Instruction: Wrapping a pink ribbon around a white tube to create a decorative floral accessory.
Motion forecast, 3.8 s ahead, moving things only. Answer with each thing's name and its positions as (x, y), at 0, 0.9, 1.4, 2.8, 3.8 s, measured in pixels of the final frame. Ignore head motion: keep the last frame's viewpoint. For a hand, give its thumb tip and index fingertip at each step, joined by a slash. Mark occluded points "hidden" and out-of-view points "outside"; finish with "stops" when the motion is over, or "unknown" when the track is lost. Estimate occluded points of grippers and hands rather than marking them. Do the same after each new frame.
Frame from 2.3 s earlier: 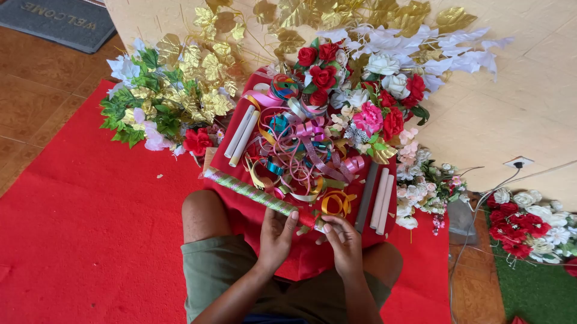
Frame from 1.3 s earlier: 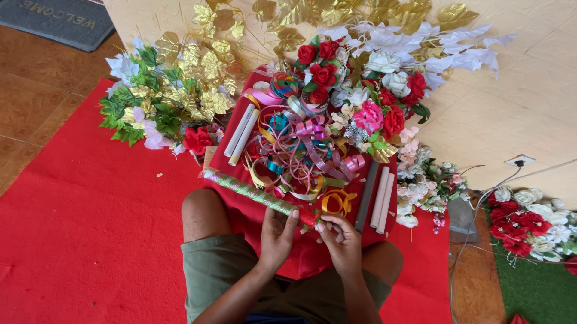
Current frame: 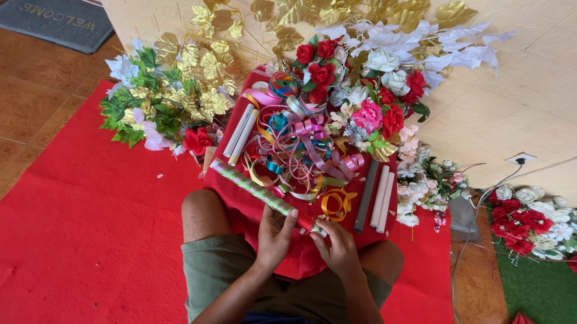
tube wrapped in green and red ribbon: (269, 198) (268, 201) (268, 210) (262, 209) (262, 207)
green glitter ribbon: (317, 229) (321, 224) (322, 239) (312, 241) (311, 239)
left hand: (295, 213)/(291, 204) (296, 216)/(292, 207) (293, 225)/(296, 219) (294, 218)/(292, 209) (291, 214)/(286, 206)
right hand: (313, 235)/(317, 223) (317, 231)/(321, 217) (318, 240)/(322, 228) (315, 241)/(315, 239) (310, 242)/(310, 239)

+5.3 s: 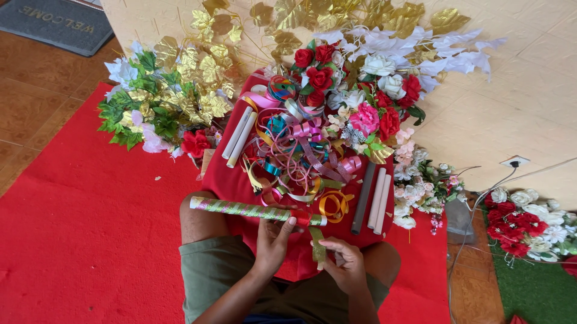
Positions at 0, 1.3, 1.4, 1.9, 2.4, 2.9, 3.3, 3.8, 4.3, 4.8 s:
tube wrapped in green and red ribbon: (259, 212) (272, 222) (272, 222) (278, 230) (271, 240) (272, 241) (272, 241) (274, 239) (277, 243) (276, 246)
green glitter ribbon: (317, 241) (331, 226) (332, 226) (335, 226) (330, 233) (327, 231) (326, 232) (327, 242) (335, 234) (330, 229)
left hand: (293, 220)/(286, 209) (306, 227)/(302, 222) (305, 228)/(300, 219) (308, 286)/(309, 271) (313, 248)/(315, 233) (313, 246)/(321, 231) (312, 238)/(318, 218) (313, 238)/(321, 218) (318, 247)/(327, 231) (316, 250)/(324, 237)
right hand: (318, 259)/(319, 242) (337, 219)/(341, 216) (339, 220)/(342, 217) (342, 219)/(343, 212) (337, 227)/(336, 220) (330, 226)/(332, 220) (327, 237)/(329, 235) (325, 265)/(328, 262) (337, 239)/(342, 238) (328, 219)/(330, 221)

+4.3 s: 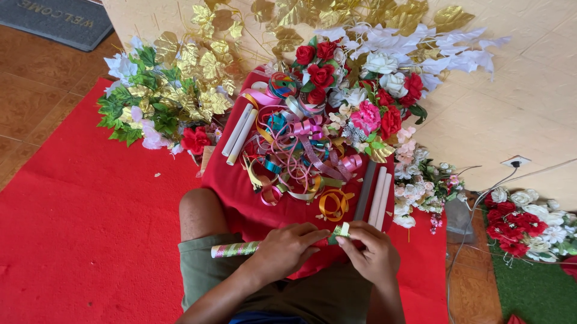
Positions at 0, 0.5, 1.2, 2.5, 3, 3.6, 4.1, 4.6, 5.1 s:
green glitter ribbon: (336, 234) (331, 229) (330, 231) (322, 228) (318, 228) (324, 231) (325, 232) (327, 230) (330, 233)
left hand: (320, 247)/(329, 231) (317, 250)/(325, 236) (318, 245)/(323, 232) (311, 236)/(319, 215) (307, 235)/(316, 216) (313, 237)/(320, 221) (314, 238)/(320, 222) (316, 239)/(322, 220) (319, 243)/(325, 223)
right hand: (338, 239)/(344, 238) (329, 219)/(332, 220) (321, 220)/(325, 227) (321, 234)/(317, 235) (319, 235)/(314, 236) (327, 237)/(324, 243) (328, 237)/(328, 244) (339, 240)/(329, 241) (332, 244)/(333, 247)

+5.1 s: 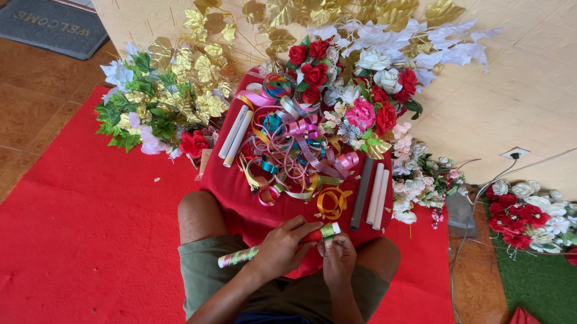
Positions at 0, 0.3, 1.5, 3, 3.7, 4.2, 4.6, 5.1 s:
tube wrapped in green and red ribbon: (279, 245) (281, 246) (274, 243) (339, 212) (351, 185) (369, 186) (351, 190) (343, 195)
green glitter ribbon: (327, 231) (329, 232) (326, 227) (319, 252) (320, 223) (336, 225) (325, 230) hidden
left hand: (316, 241)/(321, 222) (317, 244)/(323, 223) (310, 237)/(318, 220) (300, 240)/(305, 225) (266, 264)/(267, 252) (271, 267)/(274, 252) (285, 250)/(290, 247) (317, 244)/(317, 238)
right hand: (329, 242)/(331, 245) (332, 240)/(336, 245) (326, 228)/(322, 221) (336, 221)/(340, 213) (341, 199)/(353, 189) (358, 201)/(372, 188) (341, 202)/(352, 185) (330, 208)/(344, 192)

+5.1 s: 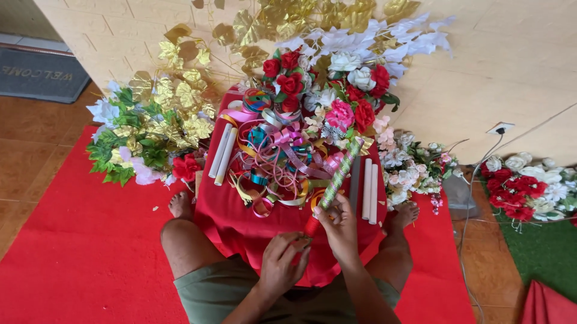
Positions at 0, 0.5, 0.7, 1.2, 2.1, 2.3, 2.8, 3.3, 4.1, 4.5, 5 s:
tube wrapped in green and red ribbon: (328, 195) (329, 194) (329, 194) (333, 195) (333, 193) (332, 194) (332, 193) (382, 178) (353, 179) stops
green glitter ribbon: hidden hidden hidden (304, 237) (302, 235) (302, 236) (300, 236) (363, 216) stops
left hand: (309, 247)/(307, 241) (307, 243)/(308, 236) (309, 242)/(309, 236) (308, 240)/(303, 230) (303, 242)/(313, 236) (306, 240)/(304, 227) (307, 238)/(301, 228) (300, 262)/(302, 252) (277, 266)/(274, 253) (275, 269)/(271, 255) (274, 276)/(269, 264)
right hand: (319, 209)/(331, 192) (318, 207)/(329, 193) (319, 207)/(328, 193) (322, 208)/(333, 192) (320, 207)/(331, 191) (320, 207)/(333, 192) (317, 210)/(335, 193) (379, 185)/(392, 176) (362, 183)/(369, 177) (382, 188)/(384, 190) (373, 188)/(378, 188)

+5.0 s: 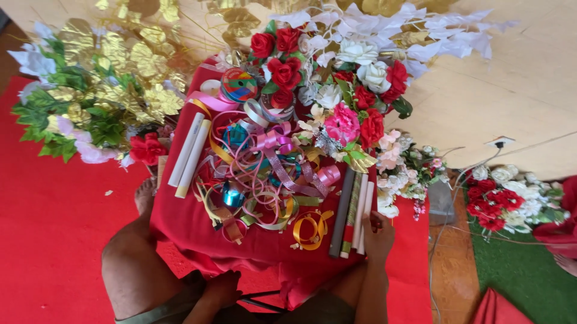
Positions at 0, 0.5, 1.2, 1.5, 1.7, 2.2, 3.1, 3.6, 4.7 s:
white tube: (366, 217) (366, 217) (370, 214) (362, 203) (319, 203) (250, 191) (263, 210) (266, 210) (256, 228)
curled pink ribbon: (328, 176) (328, 176) (328, 176) (328, 176) (328, 176) (328, 176) (328, 175) (332, 171) (284, 202)
left hand: (242, 294)/(238, 277) (244, 295)/(243, 274) (276, 315)/(289, 298) (318, 260)/(330, 231) (315, 206)/(322, 182) (249, 161)/(255, 166) (282, 188)/(280, 187) (291, 192)/(289, 201) (276, 208)/(274, 193)
right hand: (366, 215)/(371, 214) (374, 218)/(379, 216) (371, 212)/(377, 212) (364, 209)/(369, 204) (319, 201)/(326, 192) (320, 170)/(322, 165) (332, 177)/(343, 165) (334, 174)/(335, 164) (286, 219)/(287, 213)

